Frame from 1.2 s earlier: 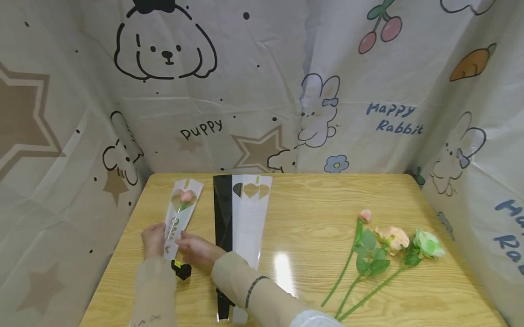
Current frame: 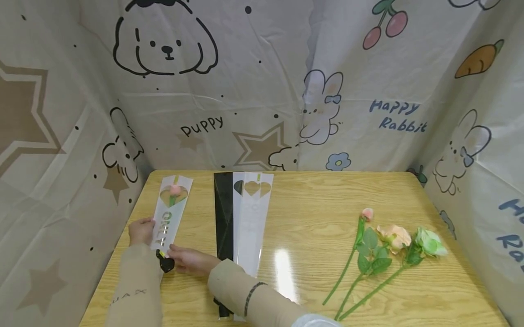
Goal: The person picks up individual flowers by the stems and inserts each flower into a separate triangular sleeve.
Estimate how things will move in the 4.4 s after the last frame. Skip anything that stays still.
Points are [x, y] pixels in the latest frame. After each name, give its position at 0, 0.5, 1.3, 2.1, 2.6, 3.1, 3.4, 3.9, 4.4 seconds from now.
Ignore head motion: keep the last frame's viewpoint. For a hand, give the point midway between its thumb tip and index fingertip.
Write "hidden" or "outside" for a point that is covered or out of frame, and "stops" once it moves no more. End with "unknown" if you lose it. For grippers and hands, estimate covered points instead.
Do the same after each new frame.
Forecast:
black triangular sleeve: [224, 230] [224, 230] [225, 229] [224, 227] [219, 231] [223, 236] [228, 241] [242, 232] [256, 225]
left hand: [153, 219] [151, 211] [214, 213] [215, 215] [208, 208] [217, 208] [228, 213] [240, 221] [244, 223]
right hand: [166, 245] [179, 240] [217, 232] [214, 240] [220, 218] [233, 204] [241, 194] [268, 185] [287, 193]

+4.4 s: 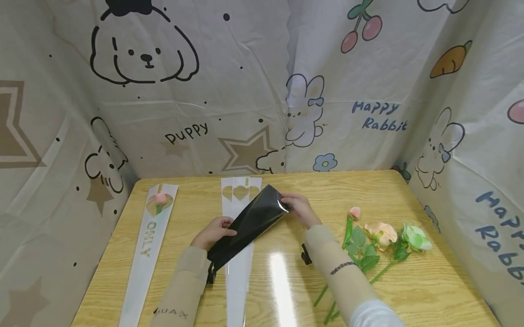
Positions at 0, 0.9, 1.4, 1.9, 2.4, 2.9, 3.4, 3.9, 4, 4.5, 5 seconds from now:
black triangular sleeve: [244, 230] [262, 239] [262, 245] [254, 247] [253, 248] [249, 248] [246, 250] [246, 241] [245, 236] stops
left hand: [233, 228] [253, 225] [280, 212] [285, 208] [278, 210] [282, 209] [281, 215] [283, 219] [283, 216] [277, 217] [278, 214]
right hand: [275, 196] [303, 212] [297, 214] [290, 219] stops

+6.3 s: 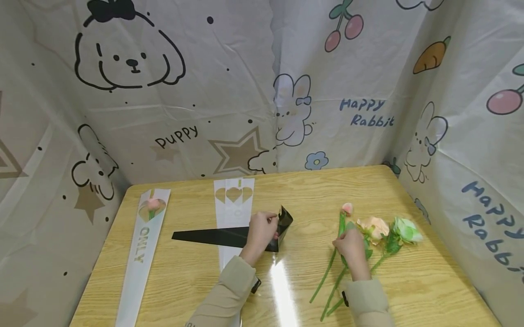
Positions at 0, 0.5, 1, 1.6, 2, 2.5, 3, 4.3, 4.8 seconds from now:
black triangular sleeve: [239, 237] [239, 237] [238, 237] [238, 237] [238, 237] [240, 237] [242, 238] [247, 241] [248, 242]
pale pink tulip: [337, 243] [337, 242] [337, 242] [332, 236] [335, 219] [349, 202] [356, 196] [318, 206] [307, 209]
left hand: [270, 214] [271, 214] [270, 214] [270, 214] [270, 214] [273, 215] [278, 217] [288, 218] [288, 216]
right hand: [328, 242] [327, 248] [328, 247] [322, 237] [324, 220] [334, 203] [337, 196] [303, 208] [295, 211]

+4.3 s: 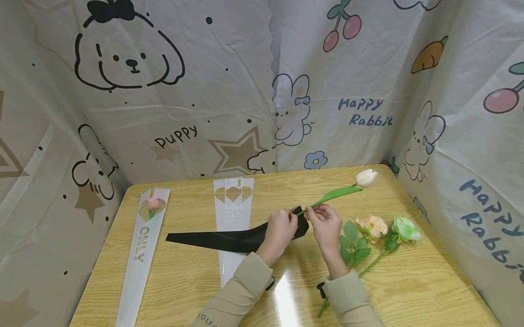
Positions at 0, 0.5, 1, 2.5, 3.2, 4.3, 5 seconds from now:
black triangular sleeve: [246, 240] [248, 241] [248, 240] [247, 230] [248, 229] [244, 228] [245, 226]
pale pink tulip: [316, 204] [306, 208] [300, 211] [290, 213] [300, 225] [298, 218] [287, 213]
left hand: [287, 217] [287, 215] [288, 214] [287, 217] [282, 209] [274, 206] [279, 203]
right hand: [302, 207] [294, 210] [290, 214] [284, 221] [287, 215] [348, 203] [330, 198]

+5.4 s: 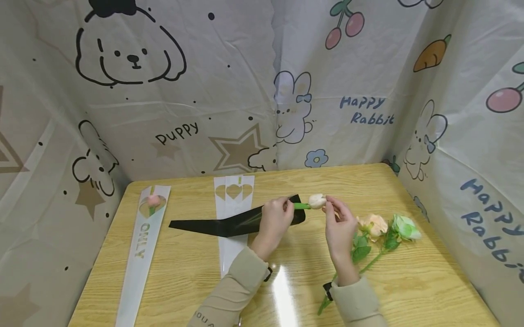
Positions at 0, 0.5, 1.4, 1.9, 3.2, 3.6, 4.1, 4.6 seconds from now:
pale pink tulip: [276, 211] [265, 213] [261, 214] [259, 214] [256, 216] [257, 216] [257, 217] [258, 222]
left hand: [284, 201] [286, 205] [287, 202] [287, 203] [290, 204] [291, 206] [292, 206] [274, 191]
right hand: [319, 199] [309, 203] [303, 205] [298, 206] [308, 216] [284, 228] [280, 229] [277, 226]

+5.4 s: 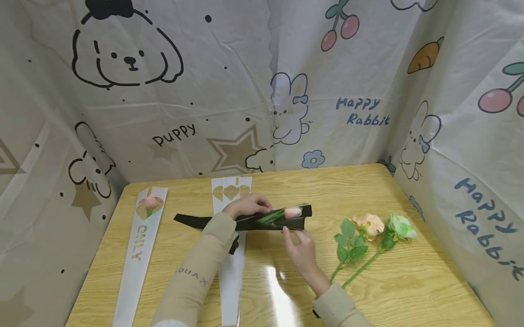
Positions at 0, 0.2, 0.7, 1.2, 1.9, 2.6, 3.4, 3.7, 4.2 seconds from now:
black triangular sleeve: [254, 222] [253, 221] [248, 219] [227, 222] [196, 230] [179, 237] stops
pale pink tulip: [257, 221] [257, 220] [251, 215] [232, 212] [198, 219] [180, 228] [177, 229] stops
left hand: [265, 209] [265, 205] [253, 195] [228, 191] [190, 199] [169, 212] [162, 217] [163, 218] [164, 221]
right hand: [277, 226] [283, 222] [277, 203] [242, 201] [205, 221] [186, 237] [178, 241] stops

